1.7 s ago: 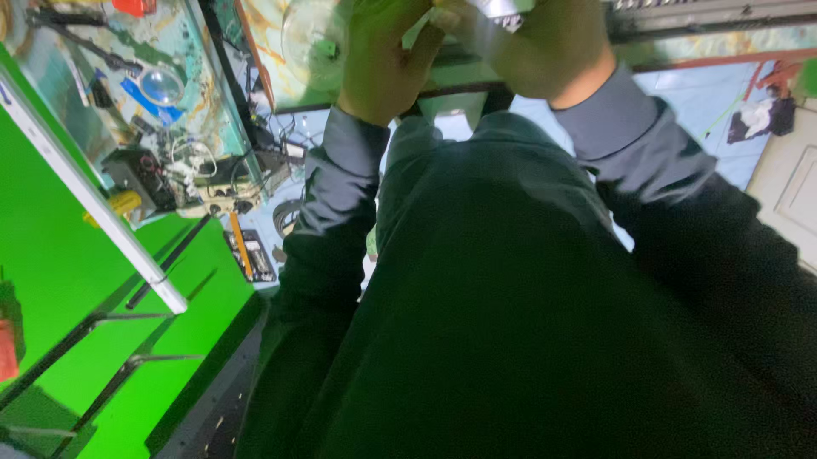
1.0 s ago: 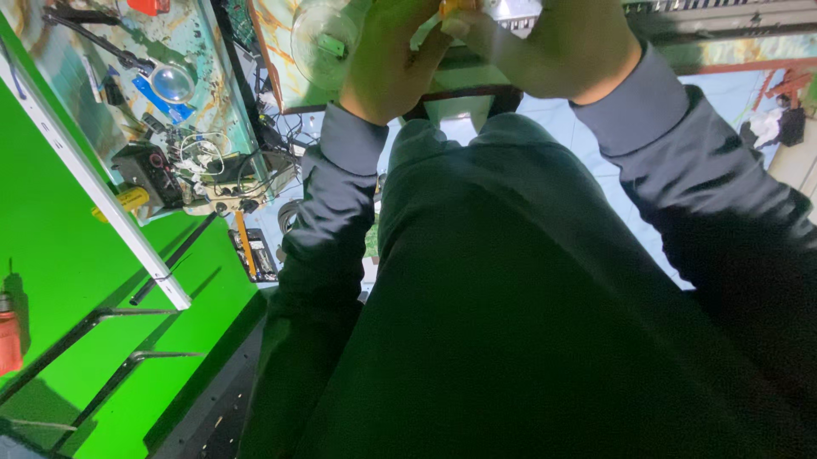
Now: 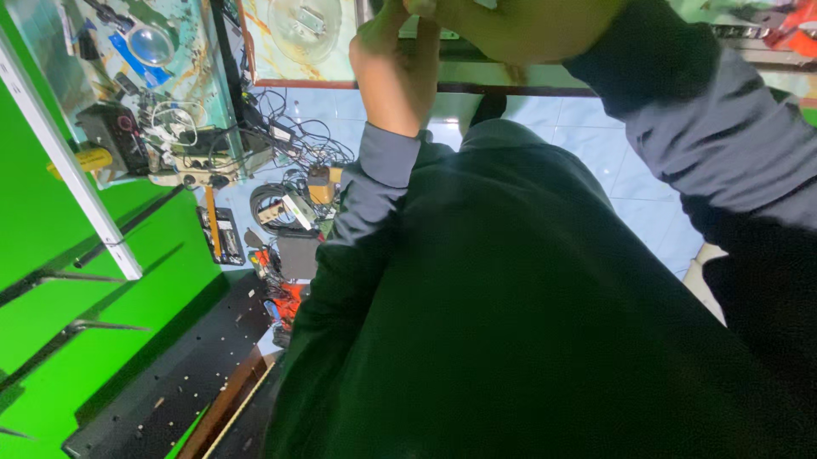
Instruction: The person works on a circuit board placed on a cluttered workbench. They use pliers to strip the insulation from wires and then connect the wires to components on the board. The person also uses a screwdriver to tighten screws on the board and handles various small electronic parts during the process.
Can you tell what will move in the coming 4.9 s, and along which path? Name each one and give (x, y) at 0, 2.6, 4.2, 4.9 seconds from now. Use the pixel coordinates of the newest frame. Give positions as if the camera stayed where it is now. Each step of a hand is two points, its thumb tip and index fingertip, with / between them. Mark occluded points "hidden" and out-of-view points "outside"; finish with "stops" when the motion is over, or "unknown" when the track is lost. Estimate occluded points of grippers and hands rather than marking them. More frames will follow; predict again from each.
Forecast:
left hand: (430, 17)/(419, 1) (472, 31)/(477, 1) (480, 12)/outside (457, 20)/(450, 10)
right hand: (453, 25)/(443, 15) (507, 41)/(514, 14) unknown

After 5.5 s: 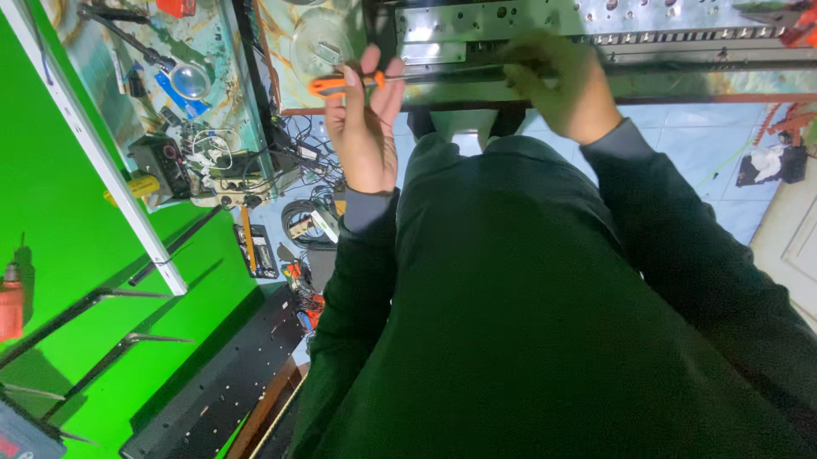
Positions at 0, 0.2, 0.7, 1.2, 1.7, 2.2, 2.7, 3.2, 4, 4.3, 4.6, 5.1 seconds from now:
orange and black screwdriver: (380, 79) (399, 80) (472, 94) (454, 81) (447, 78) (452, 71) (452, 15) stops
slim black screwdriver: hidden hidden hidden hidden hidden hidden hidden (810, 39) (810, 39) outside outside outside
left hand: (352, 77)/(356, 59) (372, 81)/(381, 69) (455, 82)/(469, 91) (427, 67)/(443, 84) (421, 78)/(415, 62) (437, 90)/(429, 74) (550, 70)/(535, 75) outside outside outside outside outside
right hand: (513, 75)/(511, 55) (540, 62)/(547, 61) (546, 75)/(575, 55) (576, 31)/(613, 32) (585, 66)/(586, 73) (579, 58)/(579, 65) (656, 70)/(646, 70) outside outside outside outside outside

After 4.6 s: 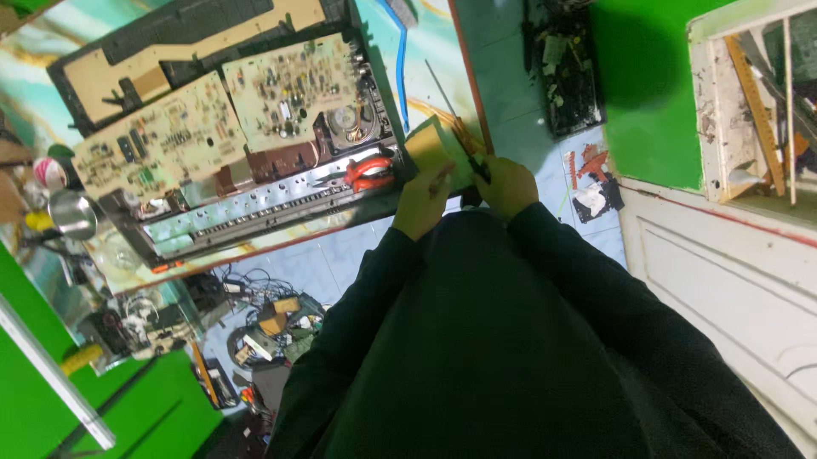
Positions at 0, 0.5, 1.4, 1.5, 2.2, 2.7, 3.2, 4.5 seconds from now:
slim black screwdriver: (476, 164) (492, 181) (427, 219) (415, 224) (338, 218) (289, 207) stops
left hand: (447, 181)/(450, 165) (506, 175)/(507, 159) (321, 271)/(318, 260) (282, 281)/(279, 274) (138, 297)/(152, 292) (91, 284)/(105, 278) (98, 266)/(91, 255) (119, 252)/(110, 235)
right hand: (475, 176)/(485, 170) (516, 195)/(525, 176) (388, 260)/(379, 254) (359, 273)/(352, 267) (193, 284)/(190, 276) (107, 276)/(107, 268) (97, 259)/(98, 253) (119, 247)/(130, 243)

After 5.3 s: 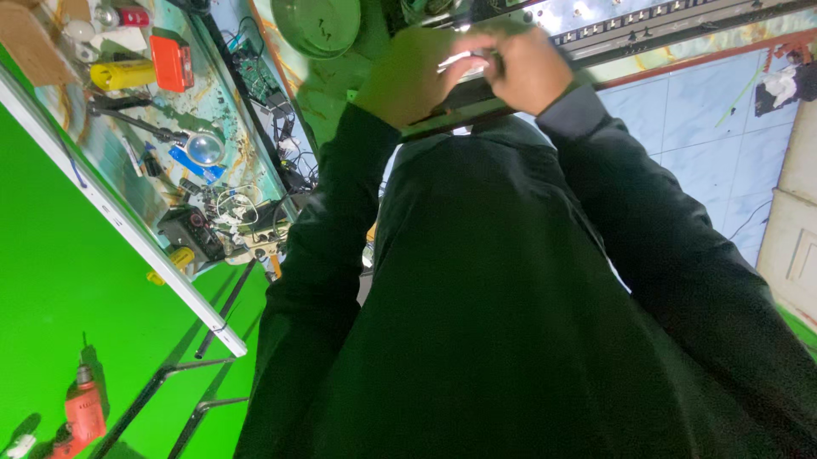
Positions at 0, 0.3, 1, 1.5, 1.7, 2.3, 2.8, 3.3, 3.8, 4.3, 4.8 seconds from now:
slim black screwdriver: (489, 61) (499, 49) (492, 53) (483, 35) (481, 36) (472, 36) (474, 27) (472, 38) (461, 48) stops
left hand: (479, 66)/(482, 37) (474, 61)/(465, 3) (474, 57)/(475, 35) (466, 48)/(460, 31) (465, 55)/(464, 31) (468, 54)/(463, 46) (461, 54)/(449, 34) (458, 51)/(450, 30) (463, 57)/(447, 39) (455, 57)/(447, 42) (453, 55)/(448, 40)
right hand: (487, 57)/(477, 47) (478, 54)/(484, 46) (479, 56)/(486, 42) (479, 45)/(482, 31) (477, 49)/(491, 37) (474, 58)/(474, 41) (483, 61)/(502, 61) (464, 48)/(504, 65) (463, 62)/(472, 47) (460, 65)/(504, 73) (455, 62)/(491, 61)

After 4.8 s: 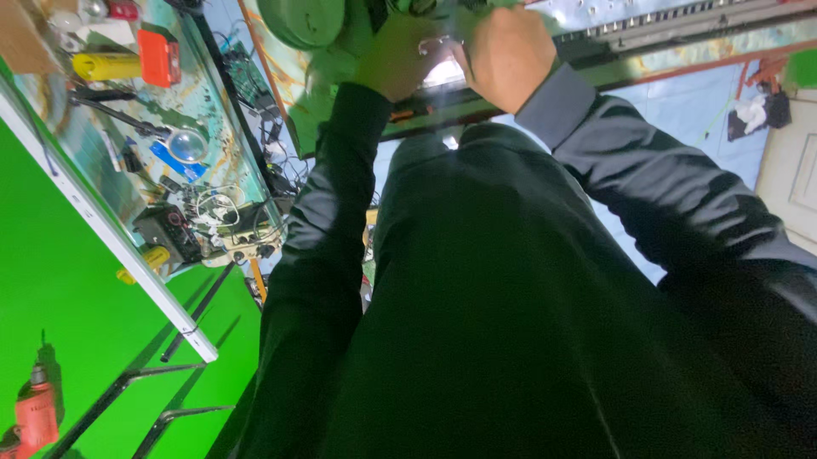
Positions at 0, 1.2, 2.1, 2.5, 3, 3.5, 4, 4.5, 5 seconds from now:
slim black screwdriver: (460, 31) (471, 40) (470, 93) (494, 107) (538, 89) (536, 82) (514, 93) stops
left hand: (450, 43)/(445, 30) (419, 36)/(438, 21) (489, 96)/(485, 82) (573, 108)/(576, 91) (652, 101)/(652, 88) (685, 92)/(674, 78) outside outside outside
right hand: (453, 45)/(488, 47) (480, 40)/(482, 21) (551, 84)/(551, 85) (649, 90)/(645, 92) (723, 83)/(725, 69) (744, 81)/(750, 65) outside outside outside

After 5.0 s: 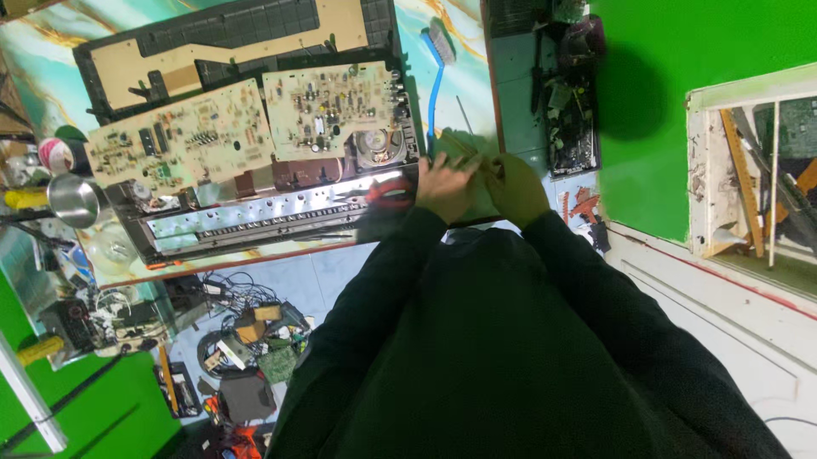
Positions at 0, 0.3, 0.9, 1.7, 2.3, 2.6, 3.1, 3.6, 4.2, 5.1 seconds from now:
long yellow-handled screwdriver: (476, 144) (477, 155) (486, 164) (394, 218) (298, 225) (272, 213) (245, 212) (222, 221) (230, 217) (214, 212)
left hand: (470, 184)/(479, 154) (481, 170)/(484, 154) (501, 200)/(499, 189) (247, 269)/(251, 270) (135, 291)/(157, 290) (103, 285)/(115, 279) (69, 269)/(80, 266) (64, 246)/(60, 235) (87, 235)/(91, 226) (57, 226)/(58, 218)
right hand: (485, 175)/(494, 167) (483, 174)/(490, 169) (484, 209)/(489, 185) (306, 269)/(302, 261) (124, 302)/(124, 295) (98, 287)/(101, 281) (60, 272)/(61, 264) (55, 249)/(60, 245) (87, 230)/(98, 227) (100, 225)/(116, 229)

